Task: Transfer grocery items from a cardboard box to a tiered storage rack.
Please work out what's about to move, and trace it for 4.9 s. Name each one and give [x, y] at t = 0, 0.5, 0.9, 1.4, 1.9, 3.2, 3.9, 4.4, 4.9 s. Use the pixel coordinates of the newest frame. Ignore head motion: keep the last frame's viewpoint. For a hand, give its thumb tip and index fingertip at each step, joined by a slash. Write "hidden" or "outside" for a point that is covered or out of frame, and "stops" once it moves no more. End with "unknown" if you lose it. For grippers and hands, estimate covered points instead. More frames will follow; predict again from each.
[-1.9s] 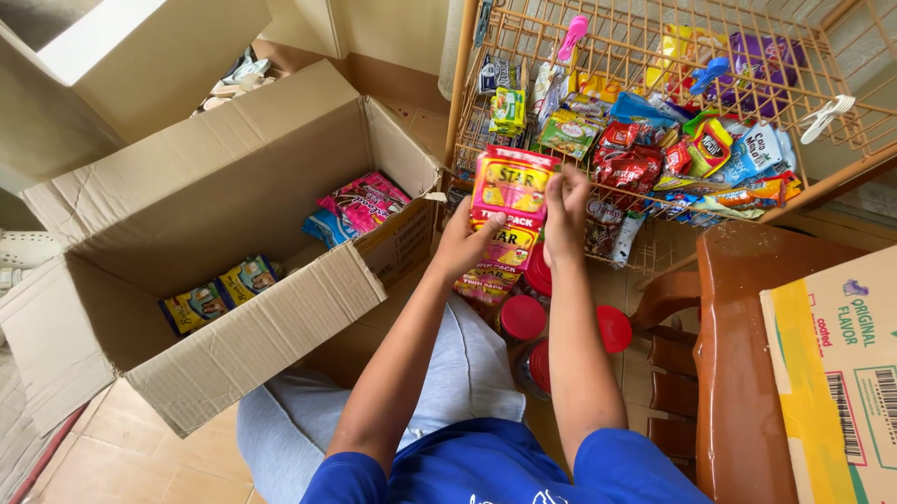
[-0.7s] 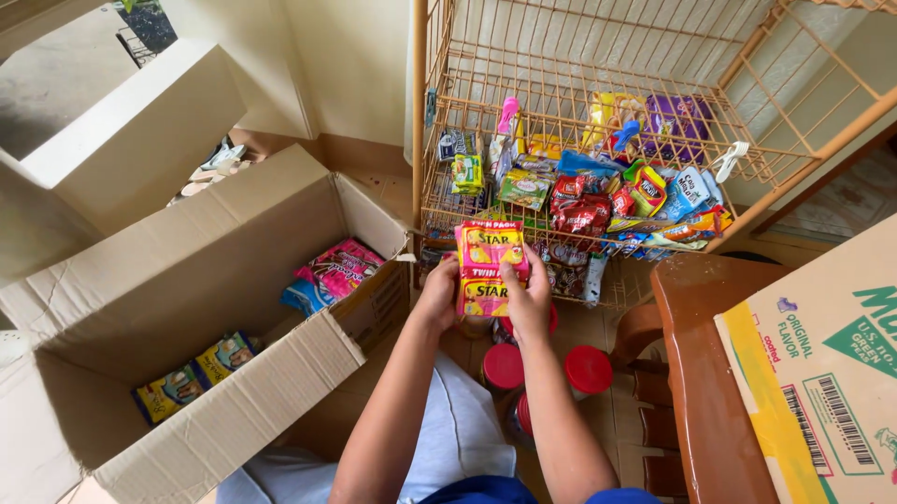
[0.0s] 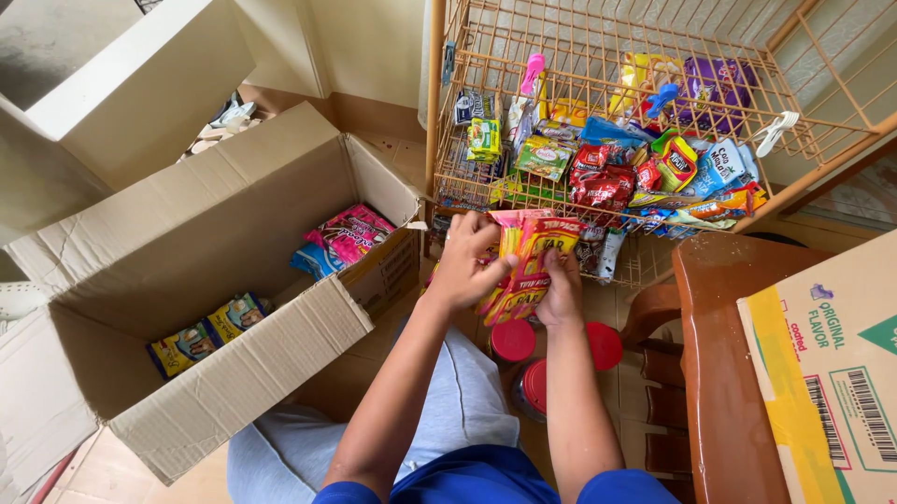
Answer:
pink and yellow Star twin pack sachets: [530, 262] [531, 264] [515, 263] [512, 248] [484, 271] [304, 297] [327, 333] [314, 324] [317, 338]
left hand: [513, 262]/[495, 242] [486, 247]/[487, 254] [490, 238]/[497, 237] [441, 279]/[468, 331] [482, 280]/[473, 247] [82, 284]/[74, 282] [100, 276]/[80, 277] [109, 290]/[101, 298] [250, 297]/[251, 285]
right hand: [556, 251]/[547, 235] [549, 247]/[546, 232] [533, 246]/[533, 231] [529, 241]/[532, 226] [498, 255]/[496, 244] [217, 267]/[224, 258] [261, 308]/[263, 294] [261, 304]/[253, 296] [277, 309]/[274, 308]

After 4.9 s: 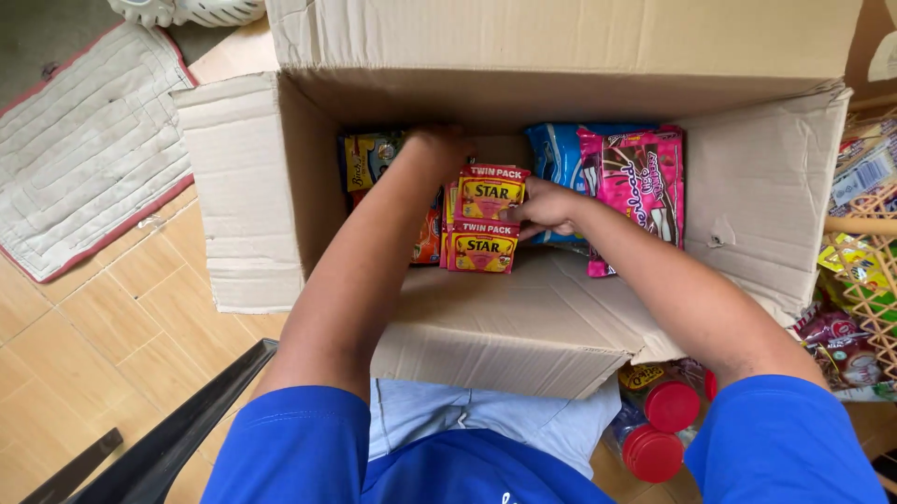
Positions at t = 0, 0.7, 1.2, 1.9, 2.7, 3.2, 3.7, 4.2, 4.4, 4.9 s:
orange snack packet: hidden hidden hidden hidden [854, 356] [854, 356] [854, 356] [849, 370] [848, 370] outside
blue and silver snack pack: hidden hidden hidden hidden [806, 364] [806, 364] [806, 364] [774, 335] [782, 345] [813, 383]
left hand: [476, 160]/[483, 141] [469, 142]/[485, 128] [479, 172]/[492, 159] [504, 275]/[502, 248] outside outside [773, 379]/[767, 354] [766, 331]/[754, 334] [769, 341]/[762, 337] [811, 374]/[809, 374]
right hand: [503, 218]/[494, 202] [514, 217]/[508, 196] [497, 206]/[499, 190] [525, 234]/[543, 177] outside/[796, 494] [745, 436]/[786, 416] [806, 356]/[861, 358] [799, 357]/[834, 359] [802, 361]/[831, 362] [832, 428]/[869, 438]

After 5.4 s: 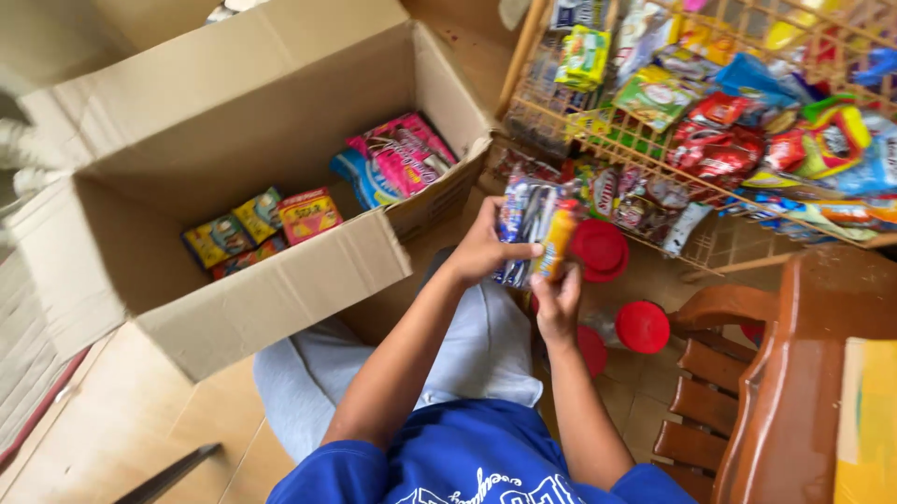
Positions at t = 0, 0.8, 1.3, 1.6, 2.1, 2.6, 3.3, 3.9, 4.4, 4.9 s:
orange snack packet: [558, 239] [298, 127] [321, 169] hidden hidden hidden hidden hidden hidden hidden
blue and silver snack pack: [524, 227] [180, 103] [193, 104] [194, 107] [291, 135] [331, 160] [336, 170] [352, 192] stops
left hand: [538, 246]/[518, 203] [193, 142]/[160, 97] [188, 144]/[169, 108] [192, 145]/[169, 111] [274, 158]/[244, 136] [279, 187]/[265, 146] [261, 189]/[274, 170] [282, 191]/[274, 157] [274, 196]/[275, 150] [263, 200]/[268, 149]
right hand: [537, 277]/[556, 260] [315, 135]/[325, 126] [322, 182]/[341, 176] [316, 178]/[344, 174] [299, 131]/[284, 122] [339, 136]/[315, 149] [325, 138]/[314, 132] [336, 170]/[327, 149] [336, 157]/[328, 147] [336, 167]/[327, 155]

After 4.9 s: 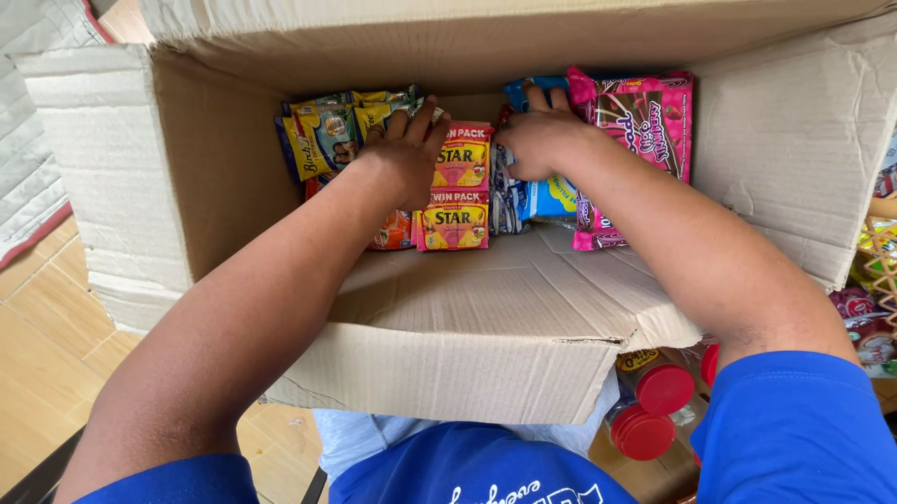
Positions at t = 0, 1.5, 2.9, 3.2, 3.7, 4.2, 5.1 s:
yellow-green Knorr sachet strip: hidden hidden outside outside [881, 459] [645, 417] [472, 276]
left hand: [409, 193]/[445, 114] outside/[800, 494] outside outside [858, 495]/[866, 412] [593, 429]/[567, 357] [436, 280]/[434, 263]
right hand: [513, 177]/[503, 143] outside outside outside outside [765, 474]/[738, 426] [493, 282]/[518, 222]

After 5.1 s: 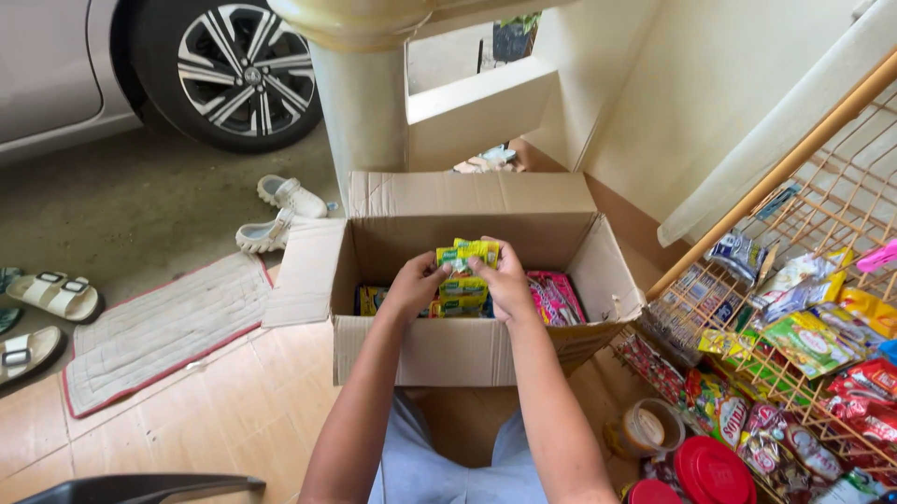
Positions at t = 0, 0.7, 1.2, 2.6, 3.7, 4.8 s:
yellow-green Knorr sachet strip: [465, 266] [458, 253] [478, 247] [453, 261] [434, 257] [436, 253]
left hand: [450, 266]/[449, 268] [446, 236]/[438, 237] [469, 266]/[462, 261] [456, 252]/[451, 247] [423, 235]/[420, 224] [425, 240]/[408, 224]
right hand: [472, 258]/[481, 239] [465, 244]/[459, 240] [497, 229]/[484, 226] [474, 263]/[474, 242] [482, 251]/[482, 249] [480, 280]/[477, 249]

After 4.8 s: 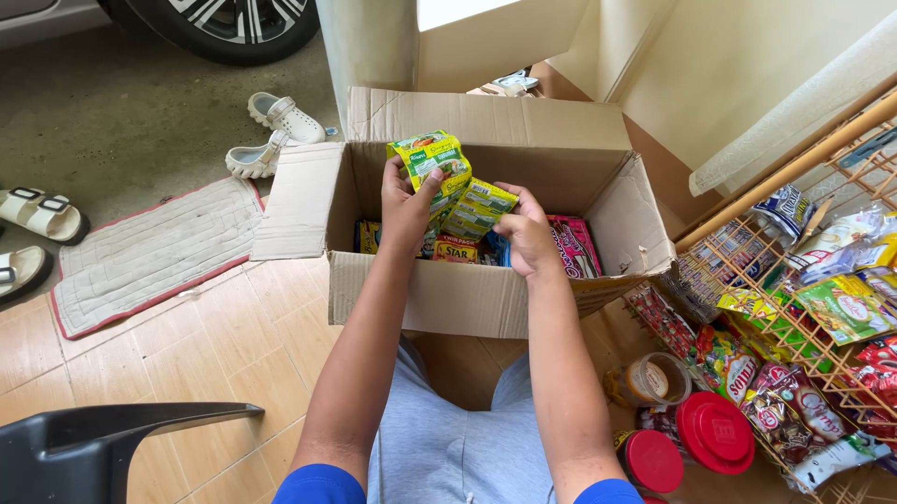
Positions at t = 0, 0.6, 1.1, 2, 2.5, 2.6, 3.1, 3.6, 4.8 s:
yellow-green Knorr sachet strip: [450, 188] [459, 196] [452, 203] [421, 172] [473, 196] [475, 212] [491, 184] [481, 177] [487, 170]
left hand: [438, 170]/[419, 151] [465, 190]/[441, 165] [445, 178]/[418, 164] [421, 164]/[375, 151] [461, 206]/[465, 175] [471, 209]/[473, 181] [482, 202]/[471, 184] [473, 191]/[459, 180] [432, 174]/[434, 158]
right hand: [498, 220]/[495, 185] [494, 193]/[505, 193] [517, 185]/[523, 188] [579, 183]/[571, 188] [515, 197]/[505, 192] [524, 185]/[499, 191] [498, 191]/[499, 171] [501, 159]/[492, 156] [510, 169]/[500, 169]

